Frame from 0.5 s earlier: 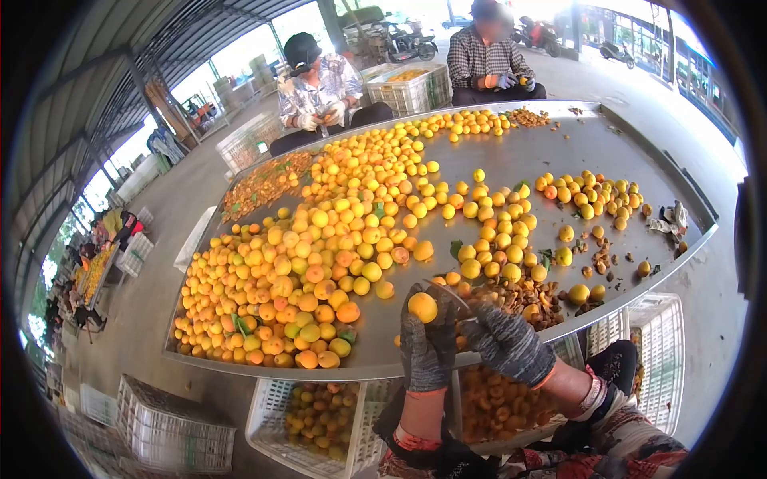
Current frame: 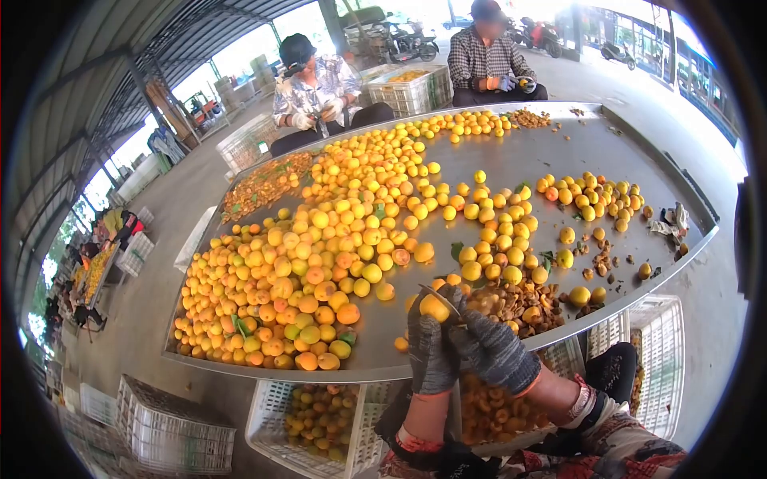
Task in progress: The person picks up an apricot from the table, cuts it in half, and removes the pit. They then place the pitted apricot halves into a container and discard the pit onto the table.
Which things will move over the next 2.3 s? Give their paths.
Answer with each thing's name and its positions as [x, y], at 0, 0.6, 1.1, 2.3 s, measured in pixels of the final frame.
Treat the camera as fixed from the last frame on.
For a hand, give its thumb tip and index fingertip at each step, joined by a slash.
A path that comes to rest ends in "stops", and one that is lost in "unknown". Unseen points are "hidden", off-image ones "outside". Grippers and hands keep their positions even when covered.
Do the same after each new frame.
yellow-orange apricot: [434, 308] [457, 313] [453, 305] [469, 315]
small paring knife: [448, 304] [470, 305] [470, 305] [479, 309]
left hand: [430, 319]/[435, 290] [458, 318]/[455, 306] [446, 309]/[456, 301] [471, 315]/[469, 307]
right hand: [460, 337]/[456, 317] [489, 329]/[472, 315] [479, 340]/[470, 315] [491, 345]/[486, 323]

